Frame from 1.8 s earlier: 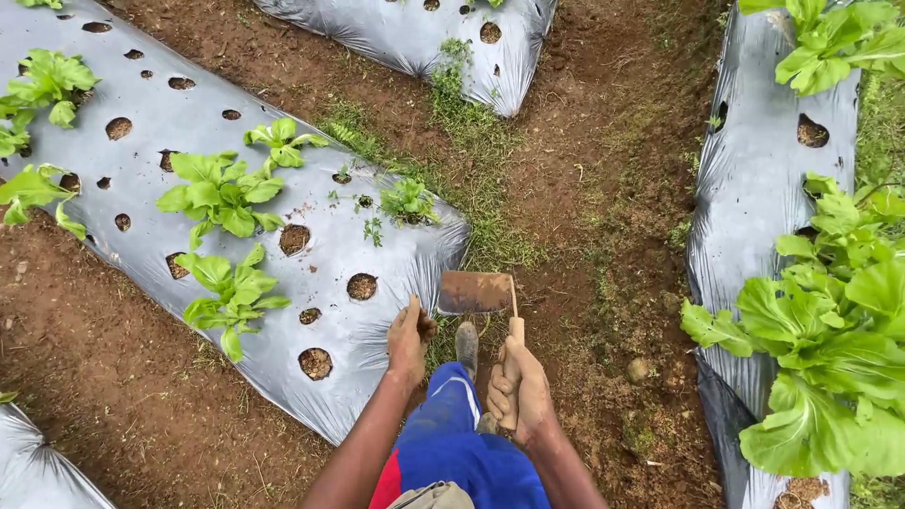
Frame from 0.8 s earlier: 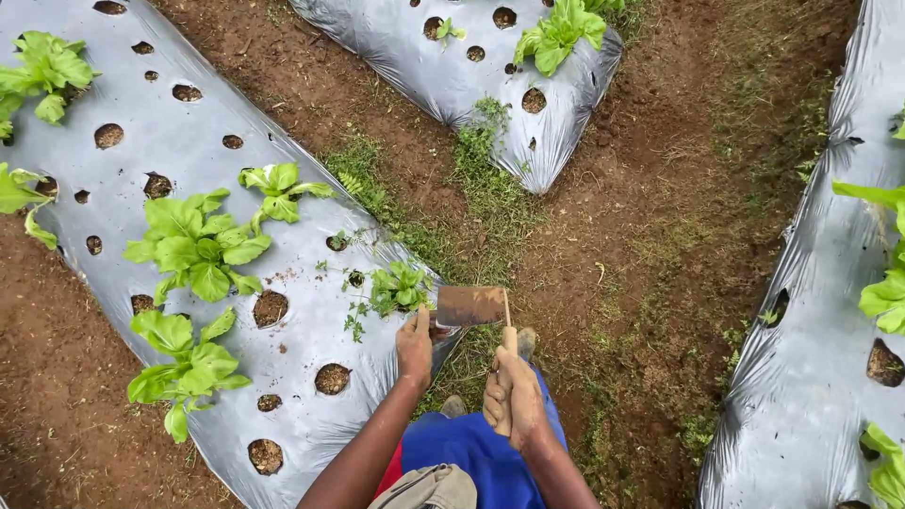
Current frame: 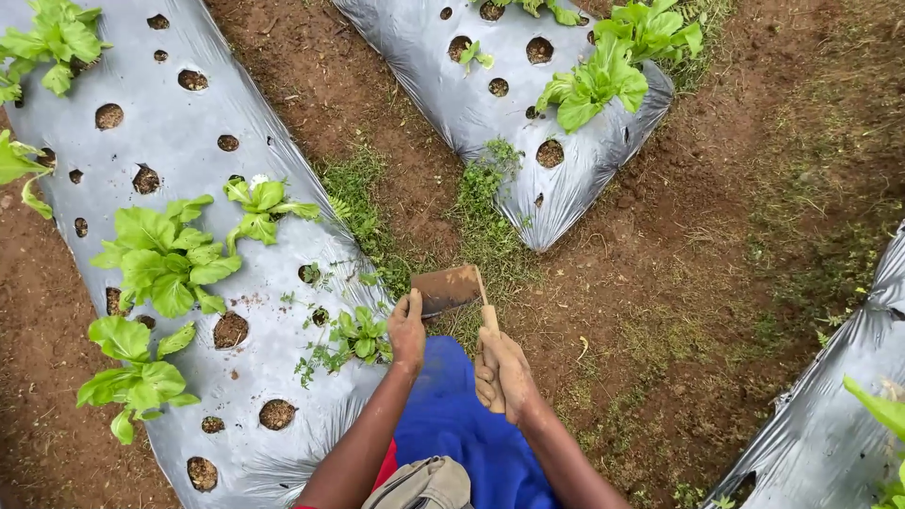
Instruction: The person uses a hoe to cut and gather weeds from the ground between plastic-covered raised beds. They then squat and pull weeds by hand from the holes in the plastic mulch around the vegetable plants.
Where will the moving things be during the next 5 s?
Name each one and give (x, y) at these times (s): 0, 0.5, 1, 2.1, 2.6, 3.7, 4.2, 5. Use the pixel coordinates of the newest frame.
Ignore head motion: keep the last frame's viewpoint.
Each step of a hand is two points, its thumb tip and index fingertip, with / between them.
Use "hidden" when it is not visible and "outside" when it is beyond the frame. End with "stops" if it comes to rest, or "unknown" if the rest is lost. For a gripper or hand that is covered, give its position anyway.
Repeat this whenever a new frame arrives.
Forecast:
small hoe with wooden handle: (475, 303) (463, 192) (526, 238) (507, 193) (464, 191) stops
left hand: (413, 293)/(425, 295) (395, 212)/(401, 223) (397, 245)/(382, 265) (400, 148)/(383, 152) (477, 144)/(478, 145) (478, 144)/(481, 139) (477, 154)/(484, 147) (468, 164)/(473, 159)
right hand: (482, 331)/(481, 349) (463, 221)/(469, 235) (495, 254)/(530, 245) (476, 199)/(486, 218) (473, 196)/(475, 199) (505, 152)/(519, 154) (548, 141)/(560, 134) (560, 136)/(568, 145)

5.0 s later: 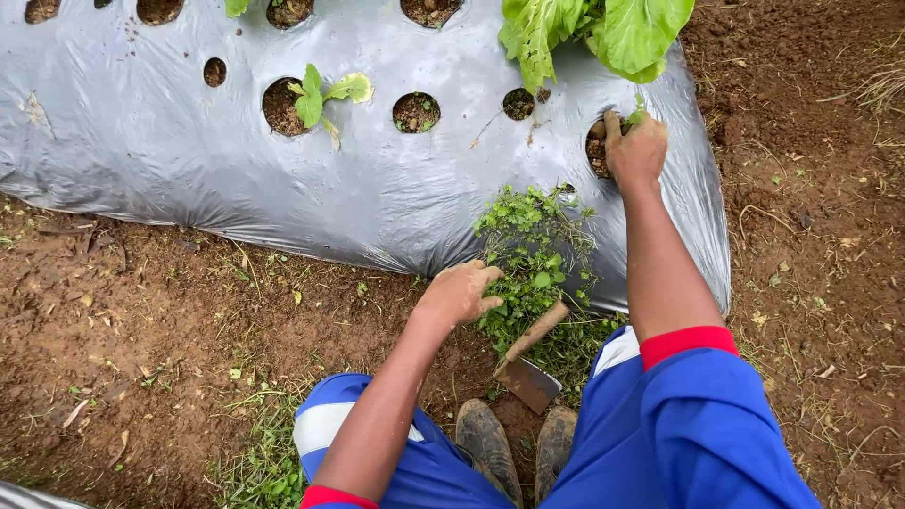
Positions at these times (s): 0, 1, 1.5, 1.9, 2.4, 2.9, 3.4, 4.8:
left hand: (499, 305)/(495, 285) (505, 301)/(504, 280) (514, 301)/(510, 276) (512, 302)/(505, 280) (529, 269)/(523, 250) (470, 215)/(488, 214) (469, 209)/(491, 220) (491, 206)/(503, 219)
right hand: (613, 116)/(634, 122) (616, 136)/(615, 156) (637, 146)/(657, 144) (639, 145)/(642, 135) (624, 141)/(632, 140) (511, 214)/(487, 178) (561, 198)/(555, 189) (565, 198)/(573, 187)

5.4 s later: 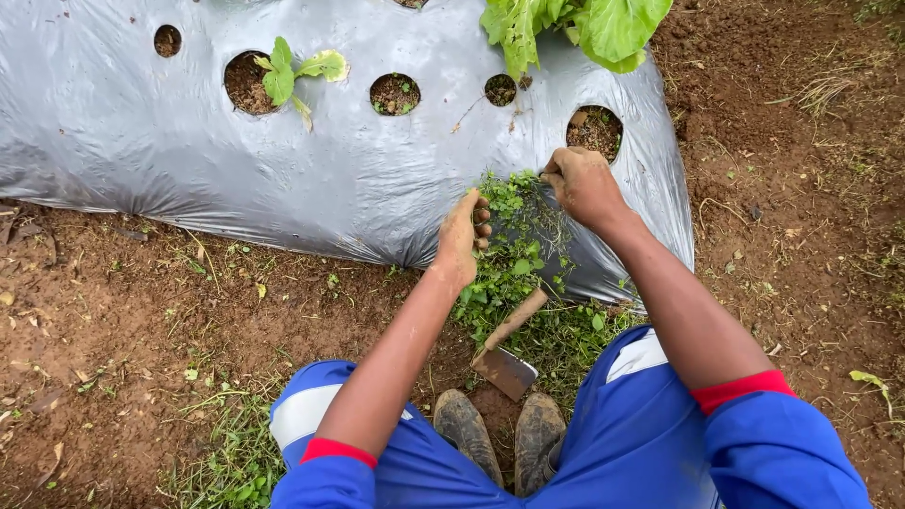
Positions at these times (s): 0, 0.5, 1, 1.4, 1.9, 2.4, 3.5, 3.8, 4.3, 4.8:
bunch of wispy green weeds: (520, 206) (520, 206) (520, 206) (520, 206) (520, 206) (520, 206) (513, 190) (515, 185) (506, 195) (522, 191)
left hand: (473, 189)/(485, 203) (478, 192)/(488, 204) (450, 200)/(466, 209) (450, 201)/(466, 217) (461, 199)/(473, 216) (466, 203)/(478, 219) (457, 203)/(471, 217) (448, 201)/(462, 215) stops
right hand: (548, 177)/(550, 175) (575, 113)/(586, 110) (513, 206)/(516, 162) (518, 196)/(521, 183) (521, 197)/(523, 183) (521, 191)/(510, 172) (523, 185)/(511, 174) (532, 178)/(521, 169) (527, 187)/(527, 188) (522, 173)/(514, 173)

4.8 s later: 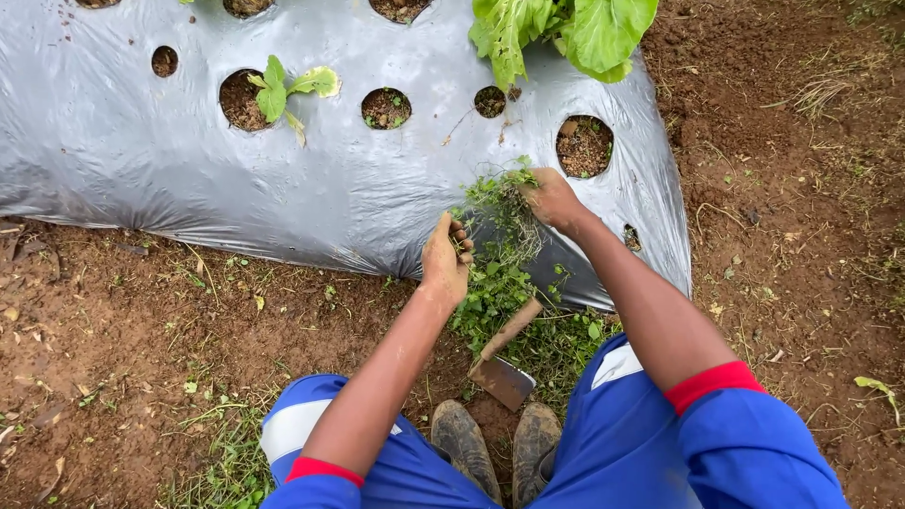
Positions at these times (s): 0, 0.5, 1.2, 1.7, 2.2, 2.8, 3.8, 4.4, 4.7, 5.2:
bunch of wispy green weeds: (512, 204) (596, 134) (410, 214) (423, 217) (462, 216) (375, 213) (397, 219) (403, 216) (396, 218) (346, 210)
left hand: (442, 215)/(457, 229) (439, 204)/(470, 222) (398, 197)/(415, 206) (413, 211)/(430, 219) (469, 189)/(443, 228) (359, 189)/(377, 215) (393, 207)/(406, 218) (398, 205)/(411, 217) (389, 207)/(402, 216) (337, 190)/(354, 204)
right hand: (515, 184)/(508, 183) (570, 129)/(543, 146) (490, 196)/(538, 177) (514, 153)/(521, 165) (458, 244)/(463, 237) (504, 210)/(495, 179) (475, 200)/(485, 192) (493, 159)/(497, 162) (482, 184)/(492, 167) (492, 214)/(493, 206)

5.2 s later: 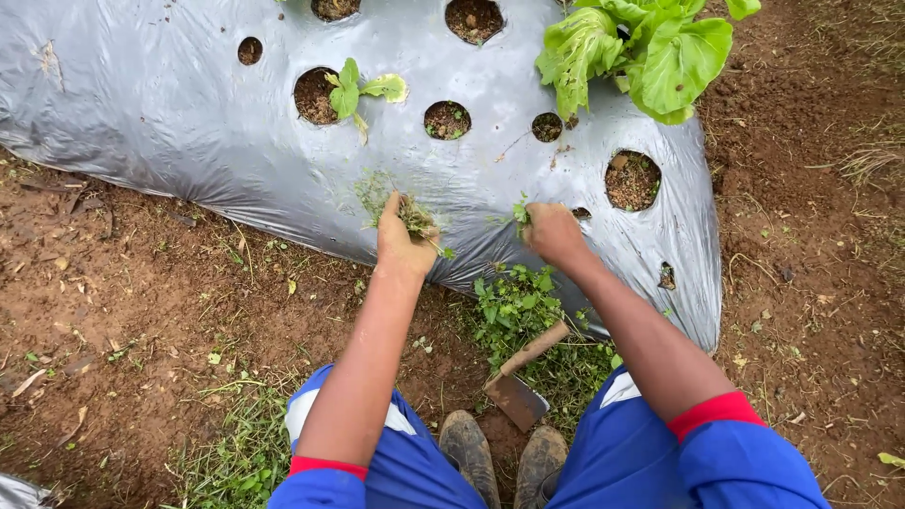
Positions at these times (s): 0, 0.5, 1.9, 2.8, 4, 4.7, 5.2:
bunch of wispy green weeds: (399, 211) (457, 224) (467, 237) (468, 237) (479, 240) stops
left hand: (394, 191)/(406, 206) (454, 214)/(464, 226) (457, 222)/(454, 244) (460, 223)/(467, 243) (472, 230)/(476, 245) stops
right hand: (529, 234)/(532, 227) (524, 236)/(531, 235) (531, 206)/(537, 205) (532, 226)/(539, 227) (525, 223)/(526, 216) (528, 217)/(528, 218) (533, 223)/(534, 219)

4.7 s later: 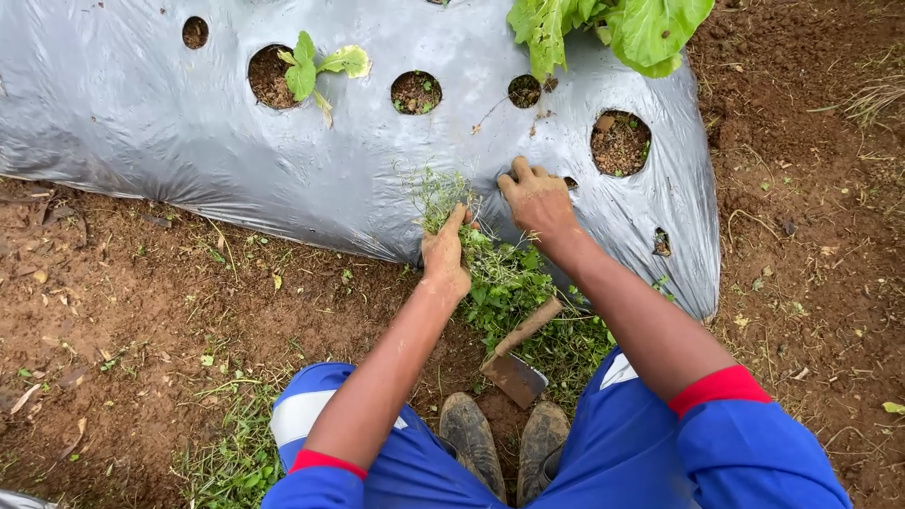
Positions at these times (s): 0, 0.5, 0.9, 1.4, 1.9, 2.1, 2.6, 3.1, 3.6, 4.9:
bunch of wispy green weeds: (461, 221) (460, 218) (461, 218) (464, 218) (460, 219) (461, 218) (458, 217) (476, 218) (421, 212) (428, 154)
left hand: (451, 217)/(458, 232) (451, 216)/(457, 230) (450, 215)/(457, 228) (453, 217)/(455, 231) (453, 215)/(460, 230) (452, 217)/(458, 232) (452, 216)/(459, 230) (467, 186)/(469, 208) (415, 198)/(409, 231) (444, 140)/(388, 141)
right hand: (511, 190)/(510, 191) (517, 195)/(517, 191) (520, 186)/(528, 179) (499, 194)/(503, 190) (516, 167)/(519, 161) (512, 188)/(517, 175) (509, 192)/(511, 186) (488, 195)/(495, 173) (540, 194)/(550, 175) (526, 111)/(527, 91)

